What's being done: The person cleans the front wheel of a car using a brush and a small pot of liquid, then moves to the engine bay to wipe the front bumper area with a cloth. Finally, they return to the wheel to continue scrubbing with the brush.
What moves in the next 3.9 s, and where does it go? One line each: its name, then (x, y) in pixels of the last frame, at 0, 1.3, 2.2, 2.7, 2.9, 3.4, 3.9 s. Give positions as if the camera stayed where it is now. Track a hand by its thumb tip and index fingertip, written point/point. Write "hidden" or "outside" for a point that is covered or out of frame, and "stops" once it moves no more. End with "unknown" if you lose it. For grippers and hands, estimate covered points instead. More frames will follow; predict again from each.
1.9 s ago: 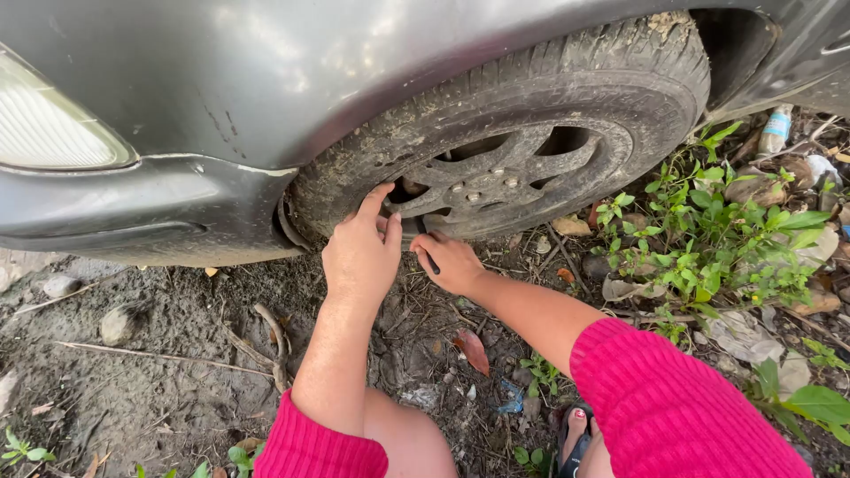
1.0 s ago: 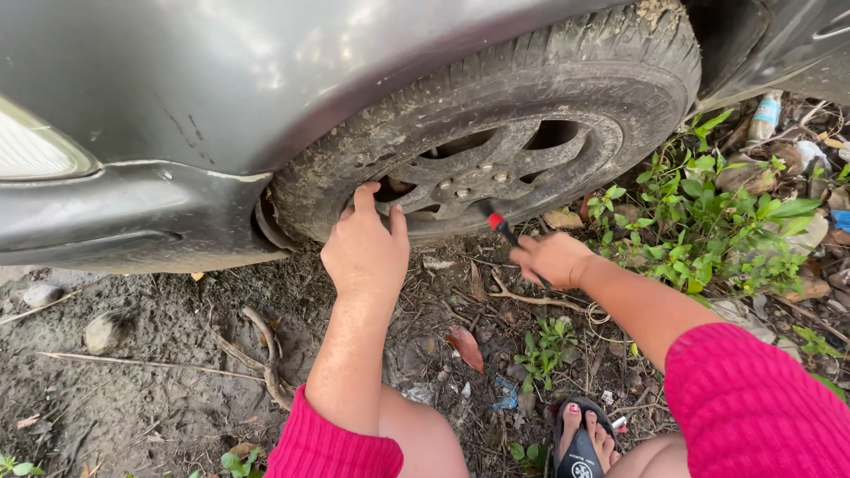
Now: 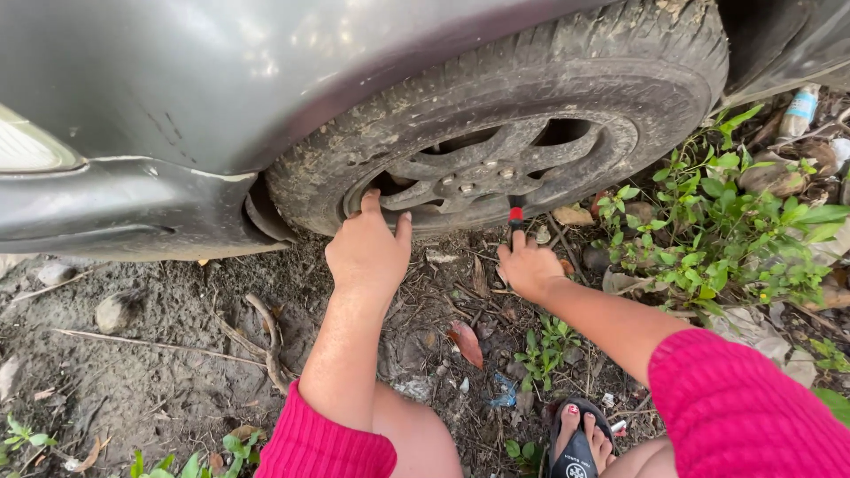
black detailing brush with red collar: (518, 228) (494, 229) (451, 248) (533, 217) (445, 243) (510, 223) (403, 246)
left hand: (406, 220)/(375, 202) (393, 229)/(366, 211) (411, 225)/(383, 207) (423, 230)/(395, 211) (416, 229)/(389, 211) (397, 225)/(369, 217) (339, 219)/(331, 209)
right hand: (504, 267)/(510, 253) (481, 258)/(488, 254) (454, 276)/(454, 275) (510, 250)/(526, 252) (449, 265)/(442, 260) (491, 261)/(501, 264) (412, 272)/(409, 282)

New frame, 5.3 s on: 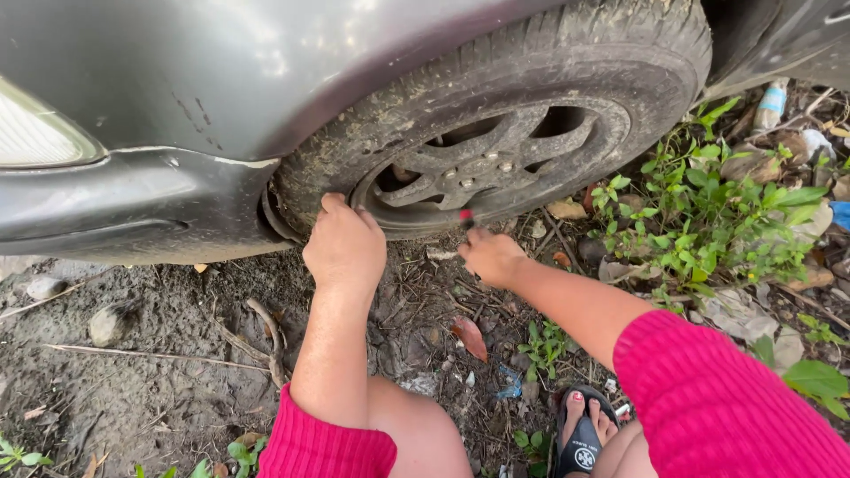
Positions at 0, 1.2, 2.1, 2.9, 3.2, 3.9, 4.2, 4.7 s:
black detailing brush with red collar: (469, 224) (557, 173) (614, 219) (581, 235) (575, 236) (603, 188) (575, 186) (607, 178)
left hand: (355, 211)/(341, 205) (378, 207)/(345, 208) (397, 196)/(343, 214) (399, 151)/(375, 200) (402, 157)/(362, 201) (345, 167)/(349, 202) (348, 175)/(353, 204) (340, 188)/(343, 211)
right hand: (469, 263)/(469, 249) (517, 233)/(546, 232) (606, 252)/(603, 250) (585, 258)/(571, 260) (580, 254)/(566, 256) (595, 226)/(589, 220) (571, 231)/(560, 224) (608, 205)/(587, 206)

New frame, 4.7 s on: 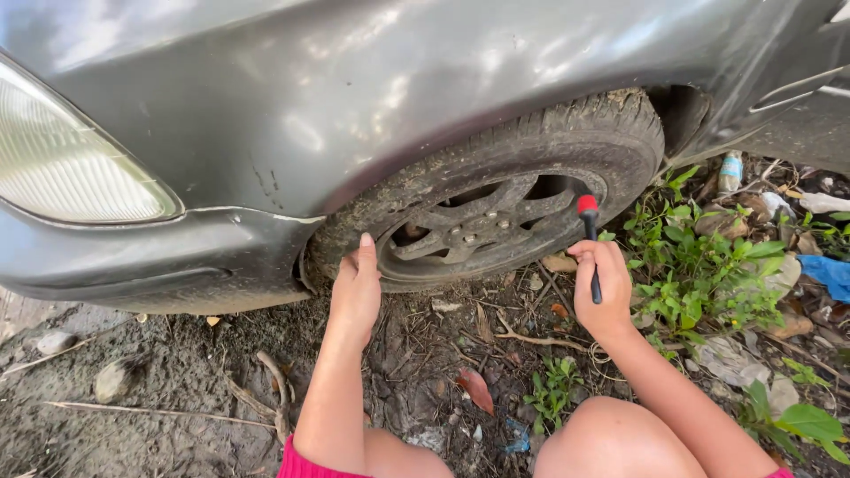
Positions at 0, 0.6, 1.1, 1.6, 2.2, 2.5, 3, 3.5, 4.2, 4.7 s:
black detailing brush with red collar: (590, 230) (523, 240) (492, 257) (428, 279) (612, 248) (477, 271) (610, 256) (589, 261) (588, 264) (540, 267)
left hand: (364, 241)/(361, 262) (338, 237)/(330, 266) (333, 236)/(349, 256) (333, 240)/(350, 257) (333, 238)/(348, 257) (343, 237)/(344, 260) (343, 240)/(331, 268) (347, 240)/(332, 269) (346, 240)/(329, 272) (349, 250)/(334, 269)
right hand: (593, 253)/(575, 254) (521, 284)/(506, 273) (512, 299)/(502, 291) (454, 314)/(450, 311) (613, 283)/(588, 284) (491, 309)/(487, 306) (612, 287)/(592, 291) (598, 284)/(582, 291) (589, 283)/(574, 286) (530, 292)/(529, 294)

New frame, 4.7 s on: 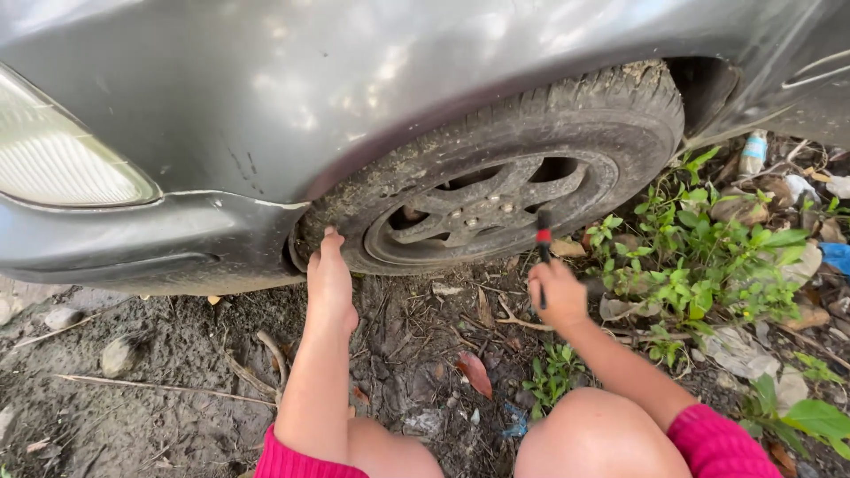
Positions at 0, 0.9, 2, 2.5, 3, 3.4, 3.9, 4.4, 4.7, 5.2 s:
black detailing brush with red collar: (545, 252) (495, 263) (607, 222) (557, 242) (486, 237) (530, 255) (491, 258) (595, 215) (627, 230) (641, 247)
left hand: (339, 235)/(326, 253) (327, 236)/(339, 245) (324, 215)/(337, 237) (327, 211)/(339, 233) (338, 208)/(339, 246) (336, 206)/(333, 247) (333, 207)/(331, 249) (333, 206)/(329, 247) (332, 208)/(328, 243) (340, 206)/(334, 249)
right hand: (533, 278)/(531, 280) (486, 306)/(493, 304) (628, 265)/(608, 257) (569, 278)/(558, 273) (520, 256)/(484, 234) (542, 286)/(533, 274) (513, 282)/(491, 266) (593, 224)/(593, 222) (637, 305)/(627, 253) (640, 289)/(626, 269)

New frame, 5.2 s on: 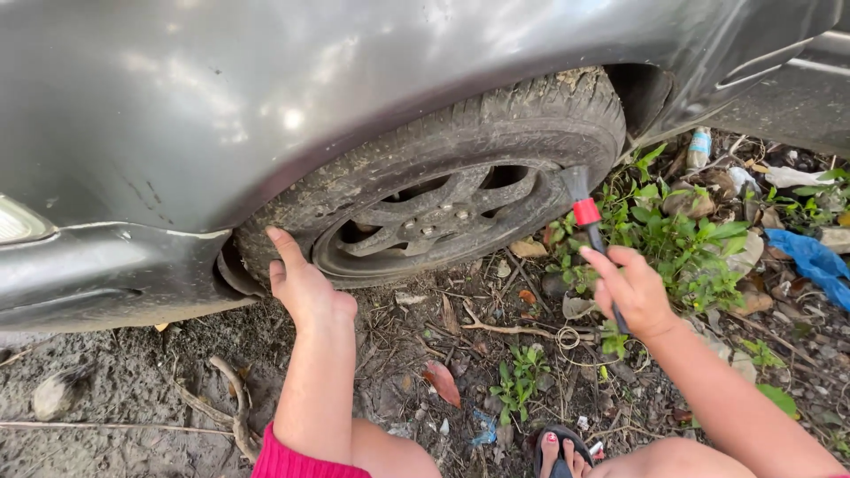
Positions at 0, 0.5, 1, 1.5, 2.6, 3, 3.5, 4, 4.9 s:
black detailing brush with red collar: (595, 240) (556, 255) (585, 253) (552, 262) (493, 256) (404, 280) (473, 255) (436, 247) (459, 254)
left hand: (272, 225)/(276, 267) (352, 239)/(354, 252) (376, 210)/(348, 231) (357, 216)/(345, 229) (374, 211)/(356, 229) (337, 264)/(330, 269) (333, 254)/(326, 273) (321, 234)/(318, 261) (341, 239)/(320, 257)
right hand: (596, 282)/(582, 263) (563, 282)/(551, 261) (589, 287)/(578, 261) (555, 293)/(546, 272) (490, 283)/(494, 269) (401, 300)/(398, 288) (468, 275)/(475, 281) (469, 252)/(434, 239) (479, 281)/(458, 262)

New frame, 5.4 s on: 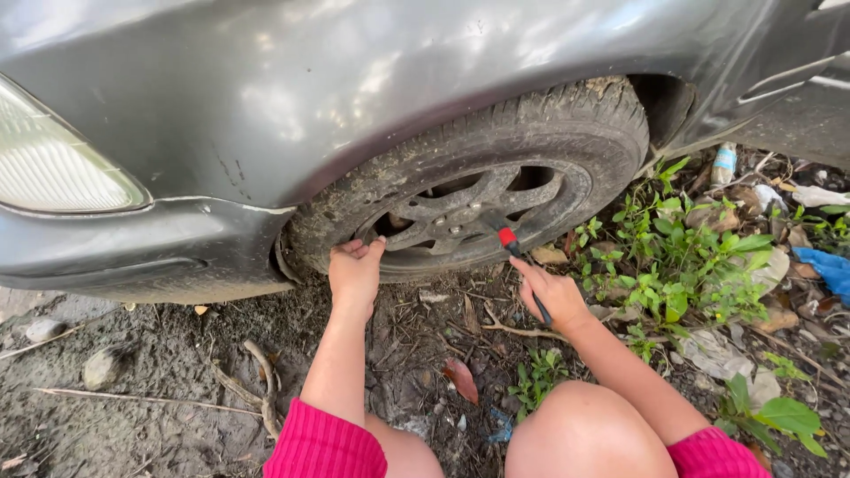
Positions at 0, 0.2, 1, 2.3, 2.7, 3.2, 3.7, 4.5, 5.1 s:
black detailing brush with red collar: (518, 256) (514, 253) (526, 235) (486, 235) (522, 263) (455, 215) (399, 334) (80, 91) outside
left hand: (380, 239)/(359, 247) (381, 239)/(361, 246) (379, 239)/(362, 245) (393, 247)/(372, 252) (442, 258)/(423, 243) (405, 279)/(381, 268) (346, 360)/(335, 356) outside outside
right hand: (527, 280)/(513, 263) (520, 265)/(510, 259) (536, 271)/(522, 242) (528, 270)/(498, 251) (525, 274)/(505, 246) (472, 216)/(453, 195) (400, 353)/(395, 346) (66, 42)/(128, 104) outside

